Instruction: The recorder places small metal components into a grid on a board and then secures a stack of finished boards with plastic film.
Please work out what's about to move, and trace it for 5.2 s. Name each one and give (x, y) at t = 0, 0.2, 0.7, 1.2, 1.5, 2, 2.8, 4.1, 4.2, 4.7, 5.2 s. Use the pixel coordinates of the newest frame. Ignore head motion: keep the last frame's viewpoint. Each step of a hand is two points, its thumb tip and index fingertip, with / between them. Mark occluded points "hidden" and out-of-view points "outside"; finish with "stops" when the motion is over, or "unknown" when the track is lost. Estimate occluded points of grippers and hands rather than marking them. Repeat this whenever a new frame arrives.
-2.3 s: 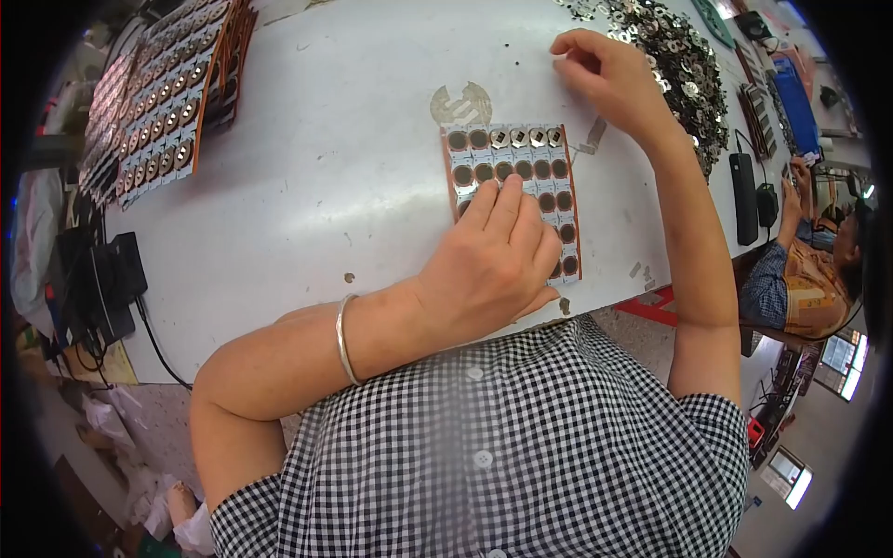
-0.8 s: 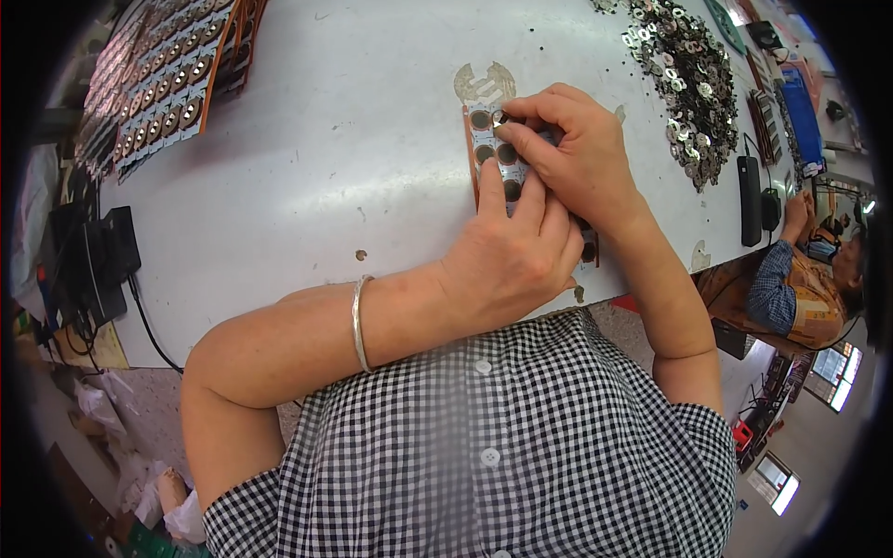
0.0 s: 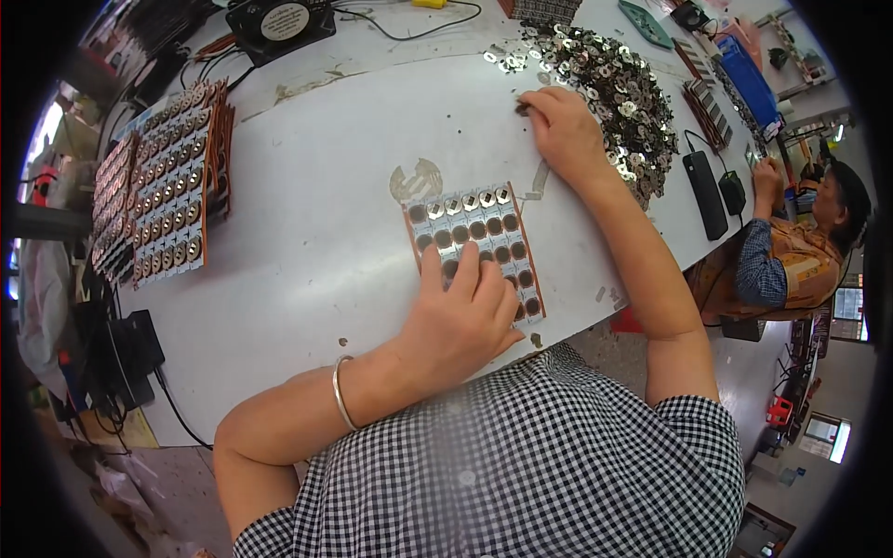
small round metal contact: hidden hidden hidden hidden (548, 149) (548, 196) (536, 200) (422, 217) stops
right hand: (524, 108)/(524, 95) (541, 102)/(540, 94) (545, 89)/(538, 83) (516, 98)/(518, 101) (545, 136)/(543, 143) (548, 189)/(534, 176) (543, 198)/(531, 183) (432, 197)/(415, 178) (427, 203)/(410, 181) (435, 212)/(439, 200) (433, 212)/(433, 195)

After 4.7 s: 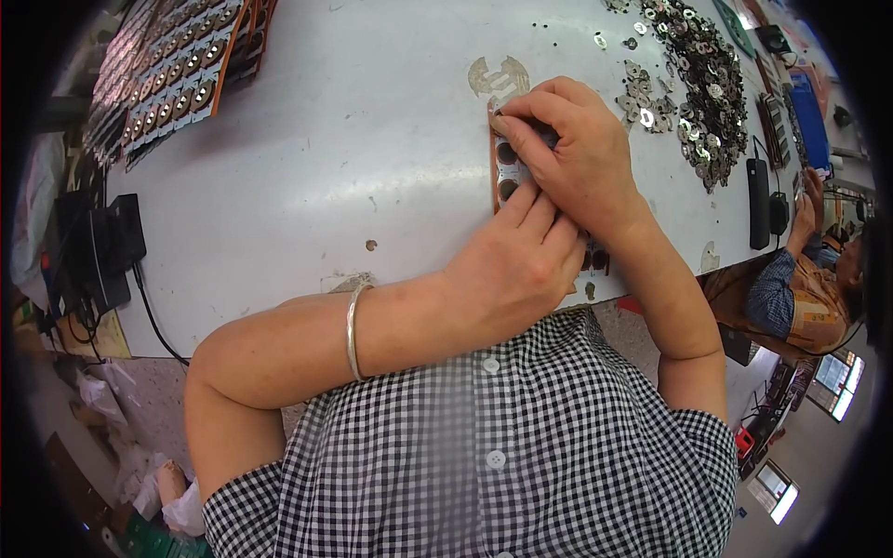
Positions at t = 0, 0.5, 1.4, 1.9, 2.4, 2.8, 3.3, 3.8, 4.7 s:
right hand: (509, 122)/(516, 110) (509, 120)/(513, 101) (503, 120)/(513, 104) (497, 126)/(509, 117) (611, 51)/(601, 35) (616, 112)/(609, 93) (586, 154)/(583, 143) (585, 158)/(587, 138) (623, 119)/(626, 102)

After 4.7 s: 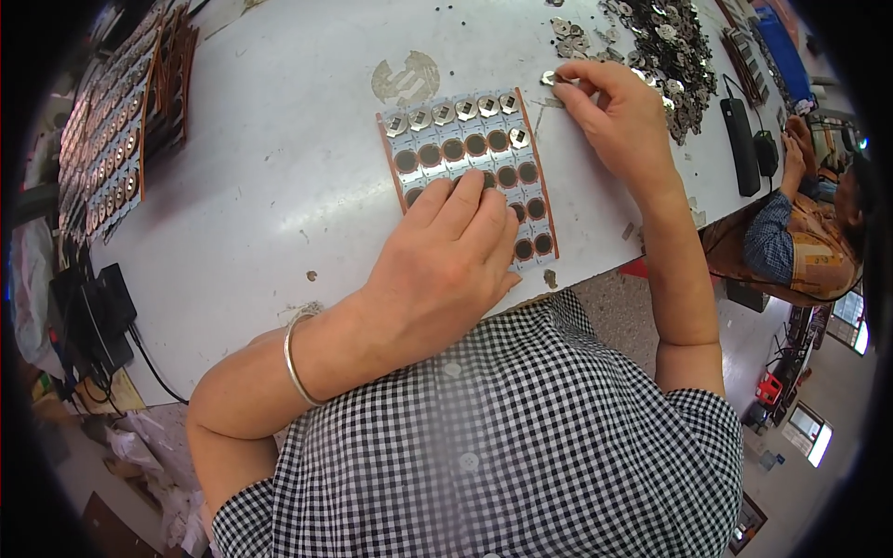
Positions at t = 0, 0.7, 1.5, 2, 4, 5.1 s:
small round metal contact: hidden (566, 59) (524, 115) (503, 135) stops
small round metal contact: hidden hidden hidden hidden (533, 78) (508, 126)
right hand: (563, 83)/(564, 64) (578, 61)/(573, 46) (529, 111)/(520, 94) (504, 129)/(503, 117) (541, 79)/(535, 56) (509, 120)/(517, 122)

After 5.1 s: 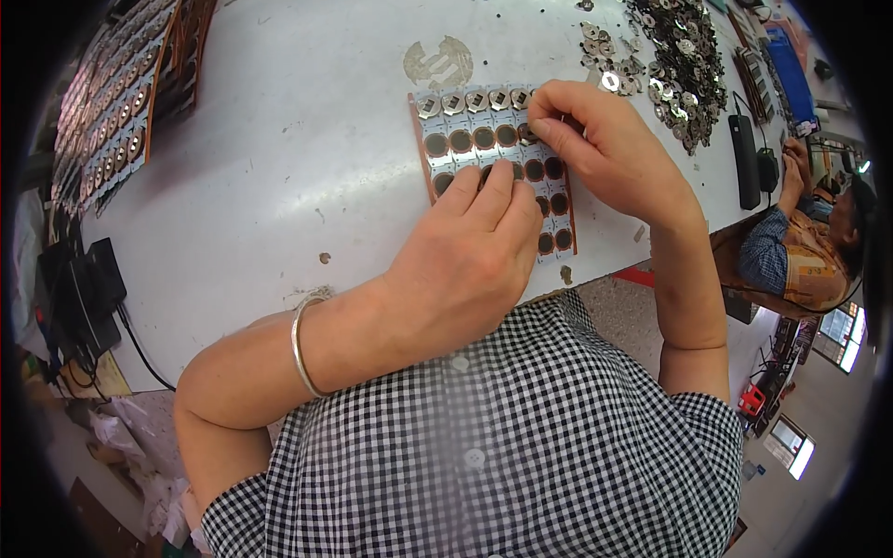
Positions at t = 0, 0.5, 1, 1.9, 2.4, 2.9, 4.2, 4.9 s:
small round metal contact: (534, 121) (507, 136) stops
small round metal contact: hidden hidden hidden (601, 75) (487, 134) stops
small round metal contact: hidden hidden hidden hidden hidden hidden (582, 75) (536, 86)
left hand: (506, 266)/(530, 210) (506, 265)/(528, 211) (506, 268)/(525, 210) (502, 265)/(525, 212) (507, 267)/(527, 215) (511, 265)/(522, 219) (500, 269)/(521, 220) (503, 264)/(515, 222)
right hand: (537, 115)/(543, 118) (513, 125)/(505, 116) (516, 142)/(512, 118) (604, 78)/(600, 60) (494, 125)/(489, 111) (496, 137)/(497, 117) (582, 78)/(577, 74) (532, 76)/(519, 76)

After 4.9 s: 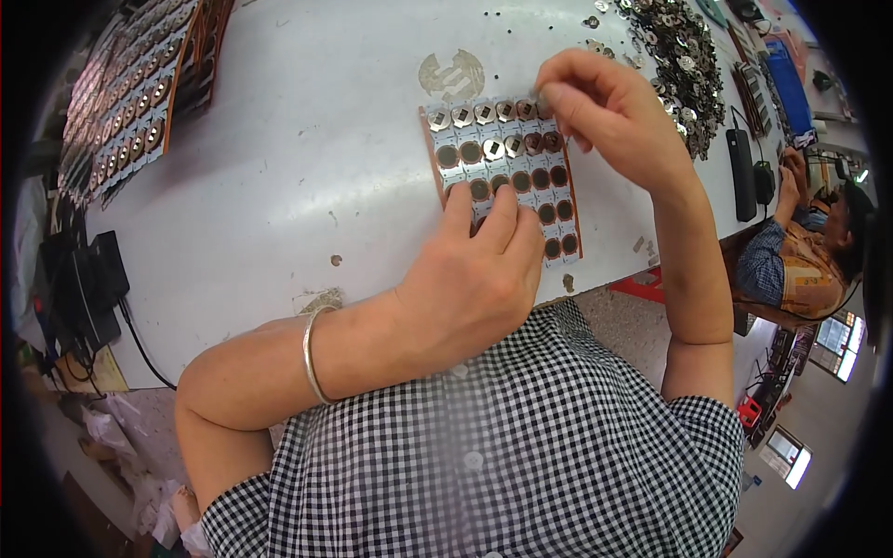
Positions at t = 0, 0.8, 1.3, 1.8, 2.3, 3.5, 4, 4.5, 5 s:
orange-edged grid circuit board: (502, 183) (502, 183) (501, 182) (504, 179) (503, 181) (503, 181) (503, 181) (503, 181) (479, 167)
small round metal contact: (544, 100) (466, 150) (469, 154) (441, 142) stops
small round metal contact: hidden hidden hidden (624, 102) (612, 95) (438, 155) (440, 162) (443, 158) (418, 148)
left hand: (507, 271)/(521, 231) (506, 277)/(517, 234) (508, 284)/(517, 241) (505, 271)/(518, 234) (506, 268)/(517, 233) (516, 280)/(515, 244) (512, 279)/(518, 239) (510, 276)/(520, 238) (494, 257)/(516, 200)
right hand: (540, 91)/(528, 91) (481, 146)/(479, 130) (481, 162)/(481, 136) (627, 110)/(623, 89) (606, 109)/(606, 81) (452, 141)/(442, 124) (461, 154)/(464, 133) (460, 161)/(467, 140) (601, 105)/(599, 92)

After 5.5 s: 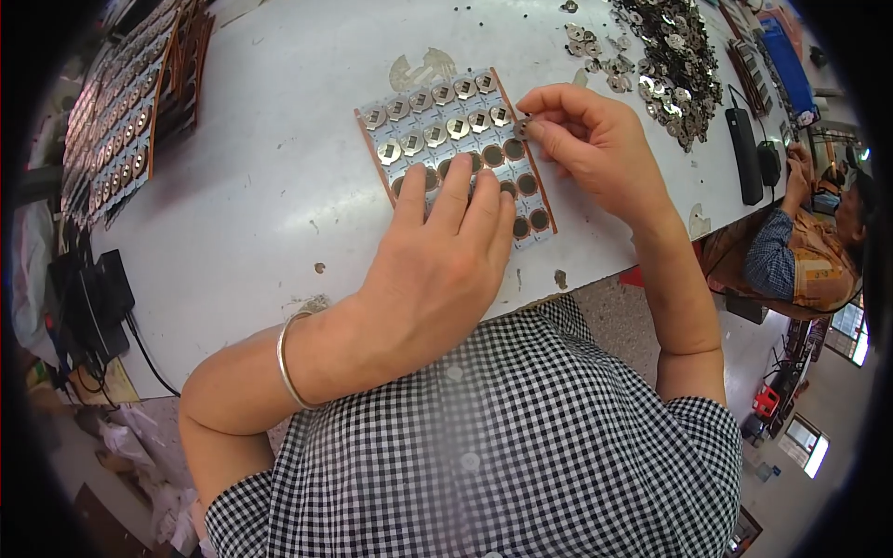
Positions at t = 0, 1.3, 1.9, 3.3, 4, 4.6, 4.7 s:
small round metal contact: (523, 121) (514, 149) (512, 151) hidden hidden hidden hidden
small round metal contact: hidden hidden hidden hidden (596, 22) (557, 77) (556, 116)
right hand: (532, 125)/(520, 109) (515, 163)/(517, 137) (515, 162)/(513, 135) unknown

